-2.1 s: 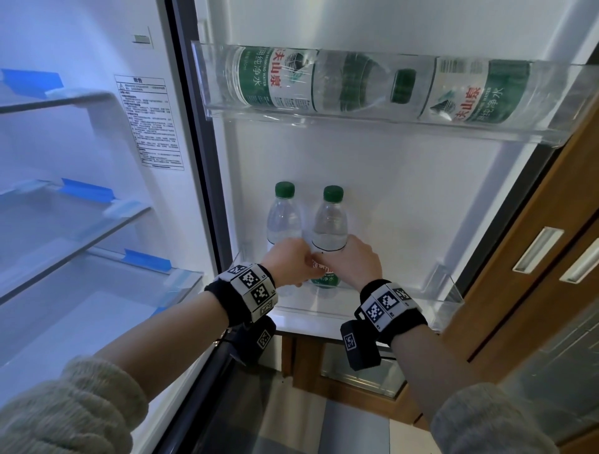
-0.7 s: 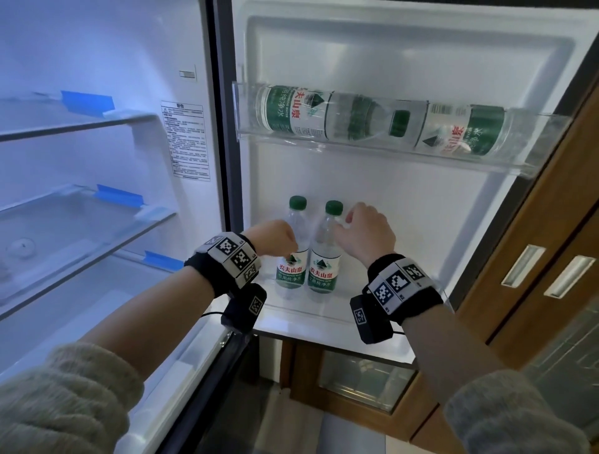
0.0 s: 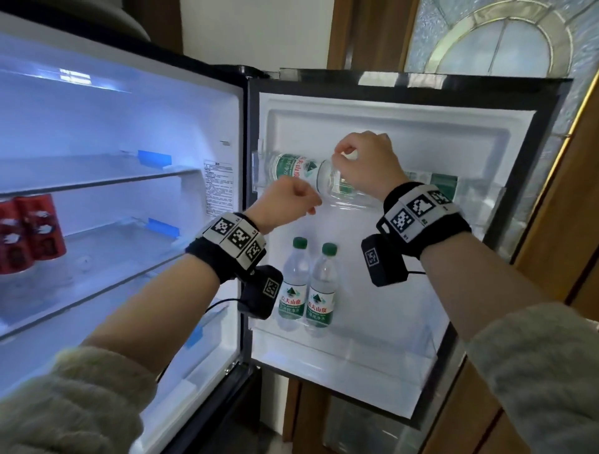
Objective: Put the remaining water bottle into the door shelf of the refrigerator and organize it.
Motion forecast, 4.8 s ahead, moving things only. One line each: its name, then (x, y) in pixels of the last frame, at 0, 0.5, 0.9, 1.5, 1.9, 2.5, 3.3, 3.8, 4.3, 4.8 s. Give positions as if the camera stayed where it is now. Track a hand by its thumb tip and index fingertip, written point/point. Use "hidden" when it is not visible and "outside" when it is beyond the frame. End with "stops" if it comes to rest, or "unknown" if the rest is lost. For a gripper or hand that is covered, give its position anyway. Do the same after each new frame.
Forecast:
clear water bottle with green cap: (312, 174) (315, 178) (313, 179) (314, 156) (322, 114) (288, 118) (321, 281) (362, 270) (362, 286) (355, 297)
left hand: (316, 197)/(318, 206) (301, 148)/(302, 143) (298, 149)/(295, 150) (299, 152)/(293, 142) (308, 151)/(290, 113) (298, 175)/(275, 152) (327, 320)/(325, 300) (373, 306)/(359, 280) (336, 311)/(340, 310) (337, 338)/(335, 339)
right hand: (336, 153)/(334, 153) (308, 159)/(323, 164) (293, 179)/(319, 172) (309, 173)/(325, 150) (331, 114)/(321, 102) (281, 140)/(261, 102) (303, 260)/(328, 229) (340, 266)/(363, 242) (345, 279)/(367, 261) (335, 286)/(357, 271)

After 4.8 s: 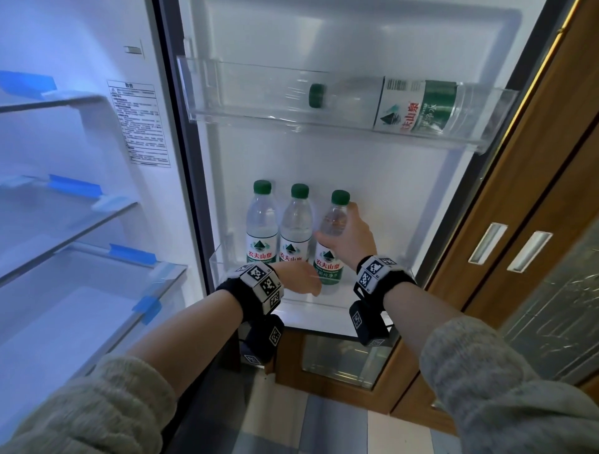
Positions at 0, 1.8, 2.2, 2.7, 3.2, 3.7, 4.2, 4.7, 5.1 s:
clear water bottle with green cap: (398, 104) (398, 104) (398, 104) (395, 102) (389, 99) (379, 54) outside (323, 80) (354, 201)
left hand: (317, 288)/(313, 288) (335, 165)/(342, 171) (322, 61)/(318, 46) (320, 55)/(314, 83) (319, 54)/(314, 85) (318, 55)/(312, 86) (399, 36)/outside (339, 171)/(306, 138) (371, 253)/(350, 220)
right hand: (310, 233)/(332, 213) (342, 215)/(345, 224) (378, 59)/(364, 53) (363, 103)/(383, 96) (377, 115)/(378, 115) (359, 74)/(384, 60) outside (288, 121)/(316, 64) (335, 227)/(342, 178)

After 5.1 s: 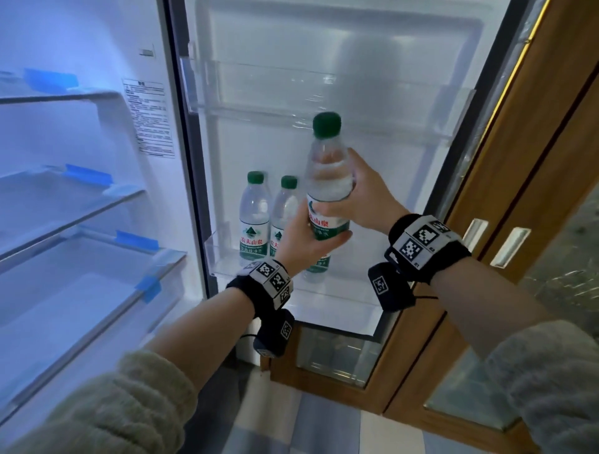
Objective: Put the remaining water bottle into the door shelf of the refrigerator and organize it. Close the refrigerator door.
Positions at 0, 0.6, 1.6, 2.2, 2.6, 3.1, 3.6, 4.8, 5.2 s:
clear water bottle with green cap: (328, 180) (356, 228) (347, 238) (347, 242) (344, 249) (340, 259) (290, 289) hidden hidden
refrigerator door: (332, 154) (332, 154) (332, 154) (332, 154) (332, 154) (318, 167) (286, 182) outside outside
left hand: (349, 232)/(331, 204) (340, 262)/(333, 258) (329, 261)/(312, 261) (328, 272)/(310, 277) (324, 284)/(303, 289) (332, 308)/(332, 296) (276, 332)/(275, 328) outside outside
right hand: (313, 204)/(323, 164) (340, 240)/(355, 211) (321, 258)/(338, 248) (332, 269)/(344, 264) (326, 280)/(336, 272) (333, 300)/(341, 304) (261, 323)/(261, 323) outside outside

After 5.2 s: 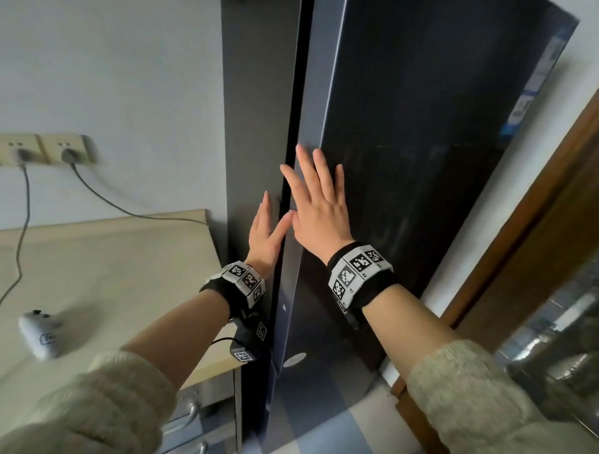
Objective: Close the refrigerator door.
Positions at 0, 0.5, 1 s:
refrigerator door: (412, 164) (409, 162) (416, 176)
left hand: (291, 211)/(266, 191) (287, 207)/(271, 195) (266, 198)/(264, 186)
right hand: (300, 208)/(287, 164) (292, 205)/(278, 170) (290, 197)/(278, 168)

